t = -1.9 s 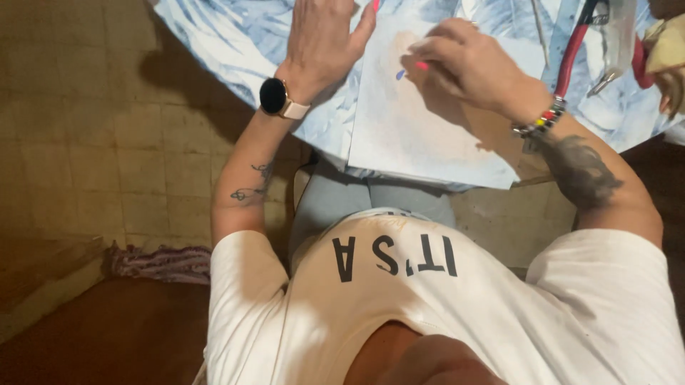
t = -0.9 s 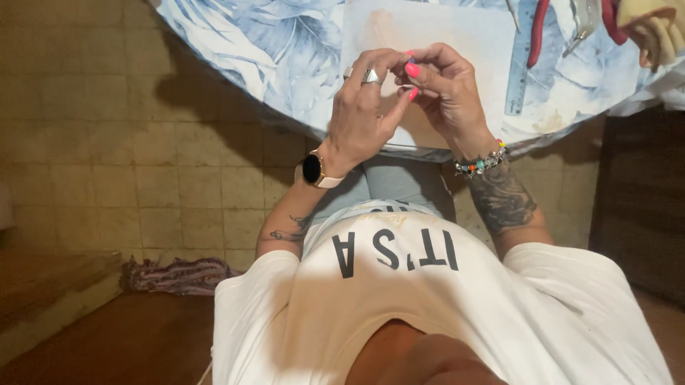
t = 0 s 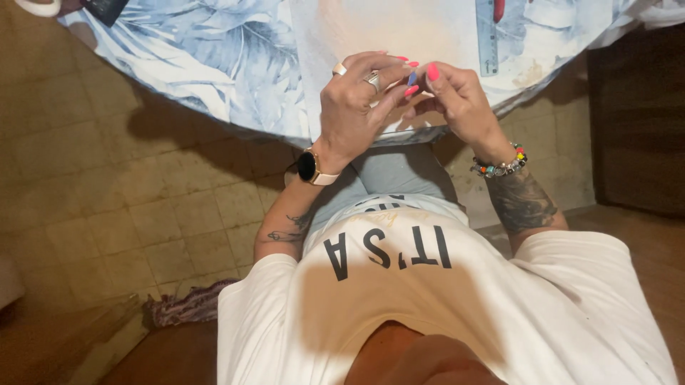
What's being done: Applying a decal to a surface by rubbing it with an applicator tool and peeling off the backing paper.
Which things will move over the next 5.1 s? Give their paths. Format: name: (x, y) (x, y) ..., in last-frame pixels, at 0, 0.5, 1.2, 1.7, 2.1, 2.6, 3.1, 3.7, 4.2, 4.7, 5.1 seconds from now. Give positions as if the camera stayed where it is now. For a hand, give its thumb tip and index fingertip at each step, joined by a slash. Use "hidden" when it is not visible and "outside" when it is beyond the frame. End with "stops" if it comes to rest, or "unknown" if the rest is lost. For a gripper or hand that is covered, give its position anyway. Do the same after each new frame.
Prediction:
small blue tile piece: (412, 78) hidden hidden hidden hidden hidden hidden (427, 72) hidden hidden hidden
left hand: (408, 83)/(409, 68) (434, 119)/(436, 92) (429, 154)/(453, 117) (430, 154)/(454, 119) (429, 153)/(453, 119) (427, 155)/(453, 122) (430, 154)/(454, 120) (415, 90)/(418, 57) (436, 151)/(449, 115) (430, 151)/(449, 117) (425, 151)/(448, 116)
right hand: (429, 72)/(409, 84) (461, 78)/(459, 98) (470, 108)/(476, 117) (473, 113)/(476, 122) (470, 110)/(477, 122) (470, 109)/(478, 121) (482, 122)/(485, 123) (432, 63)/(433, 85) (475, 103)/(487, 111) (475, 105)/(483, 115) (477, 104)/(483, 116)

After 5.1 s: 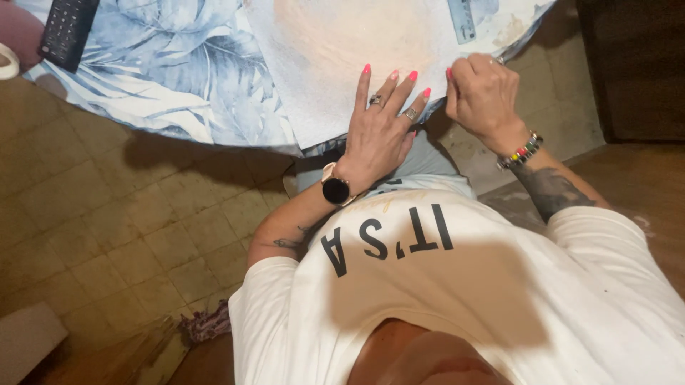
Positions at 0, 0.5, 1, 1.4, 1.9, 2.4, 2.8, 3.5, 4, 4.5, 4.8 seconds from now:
small blue tile piece: hidden hidden (437, 64) (382, 43) (355, 31) (346, 34) (345, 42) hidden hidden hidden hidden
left hand: (410, 133)/(427, 93) (409, 132)/(428, 93) (418, 99)/(418, 55) (375, 60)/(373, 31) (353, 46)/(346, 16) (344, 45)/(338, 24) (344, 55)/(334, 33) (370, 139)/(355, 101) (371, 146)/(353, 102) (365, 146)/(351, 103) (363, 146)/(352, 104)
right hand: (455, 73)/(464, 85) (455, 74)/(465, 87) (443, 52)/(452, 75) (383, 31)/(392, 54) (357, 21)/(367, 45) (352, 22)/(364, 50) (348, 37)/(354, 60) (299, 50)/(313, 51) (338, 81)/(345, 73) (288, 60)/(313, 49) (305, 63)/(320, 52)

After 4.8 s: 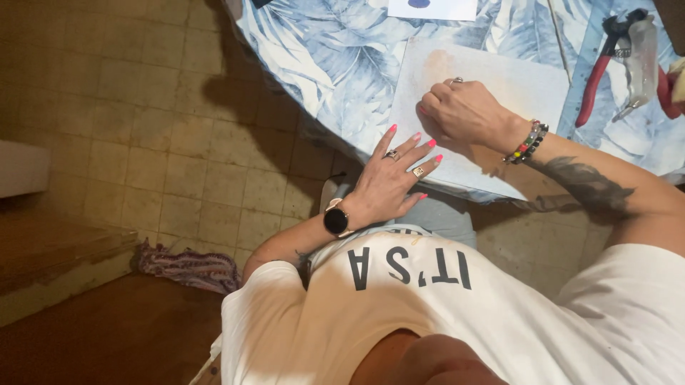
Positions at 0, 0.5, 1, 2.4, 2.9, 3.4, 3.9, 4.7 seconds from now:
left hand: (424, 197)/(439, 160) (423, 197)/(437, 162) (422, 198)/(437, 162) (456, 125)/(456, 96) (444, 143)/(445, 120) (433, 177)/(430, 148) (434, 185)/(429, 149) (432, 192)/(429, 149)
right hand: (421, 110)/(437, 110) (417, 128)/(425, 125) (426, 130)/(435, 132) (463, 99)/(470, 109) (461, 115)/(466, 118) (447, 139)/(458, 145) (444, 147)/(458, 146) (463, 149)/(461, 147)

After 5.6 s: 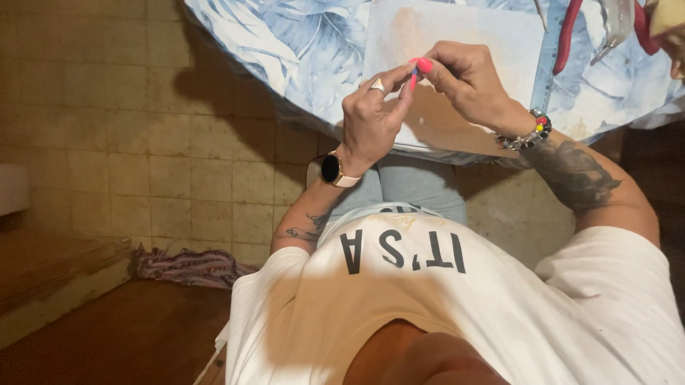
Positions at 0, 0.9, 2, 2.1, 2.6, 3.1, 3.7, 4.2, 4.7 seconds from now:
small blue tile piece: (416, 73) hidden (433, 90) (430, 89) (429, 94) (427, 96) (426, 97) hidden hidden
left hand: (412, 82)/(413, 63) (408, 135)/(406, 107) (424, 107)/(429, 73) (420, 106)/(425, 74) (420, 102)/(426, 83) (418, 103)/(422, 84) (420, 103)/(424, 89) (418, 143)/(410, 111) (423, 151)/(409, 111)
right hand: (423, 64)/(418, 80) (408, 82)/(422, 88) (439, 81)/(435, 93) (435, 81)/(431, 92) (435, 84)/(432, 99) (430, 85)/(433, 103) (430, 93)/(430, 109) (451, 107)/(469, 113) (392, 46)/(402, 54)

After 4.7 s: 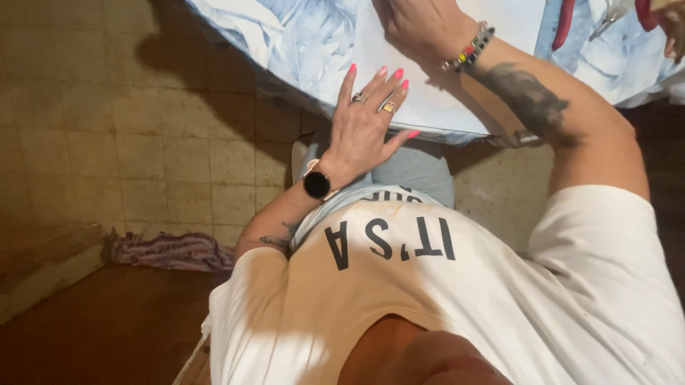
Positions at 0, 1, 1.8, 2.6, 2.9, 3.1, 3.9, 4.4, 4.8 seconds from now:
small blue tile piece: hidden hidden (464, 70) hidden hidden hidden (444, 76) hidden hidden
left hand: (418, 132)/(405, 88) (415, 141)/(405, 92) (416, 139)/(409, 88) (418, 144)/(408, 91) (422, 145)/(409, 88) (438, 119)/(436, 76) (436, 86)/(446, 64) (414, 112)/(412, 77) (408, 117)/(408, 81)
right hand: (386, 13)/(397, 23) (421, 84)/(439, 85) (467, 63)/(491, 79) (400, 46)/(417, 50) (536, 92)/(540, 86) (509, 70)/(515, 78) (452, 72)/(447, 93) (457, 79)/(471, 87) (386, 22)/(397, 26)

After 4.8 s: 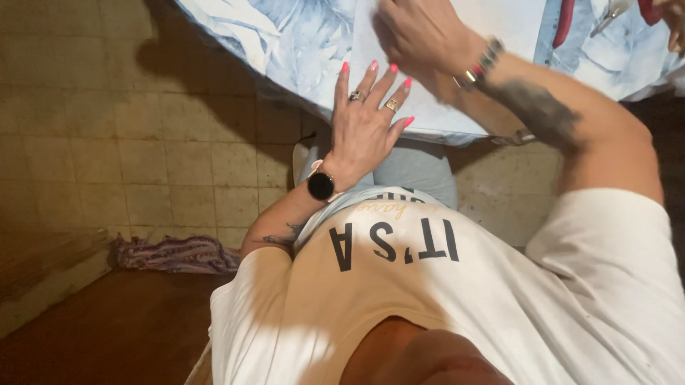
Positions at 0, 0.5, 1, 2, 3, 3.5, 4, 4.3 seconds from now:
left hand: (409, 120)/(408, 84) (416, 115)/(413, 79) (429, 84)/(439, 62) (429, 90)/(423, 88) (461, 141)/(494, 132) stops
right hand: (386, 25)/(396, 28) (496, 78)/(515, 83) (445, 71)/(450, 89) (442, 71)/(440, 89) (505, 133)/(510, 146) (506, 140)/(508, 152) (510, 142)/(506, 154) (511, 134)/(512, 150)

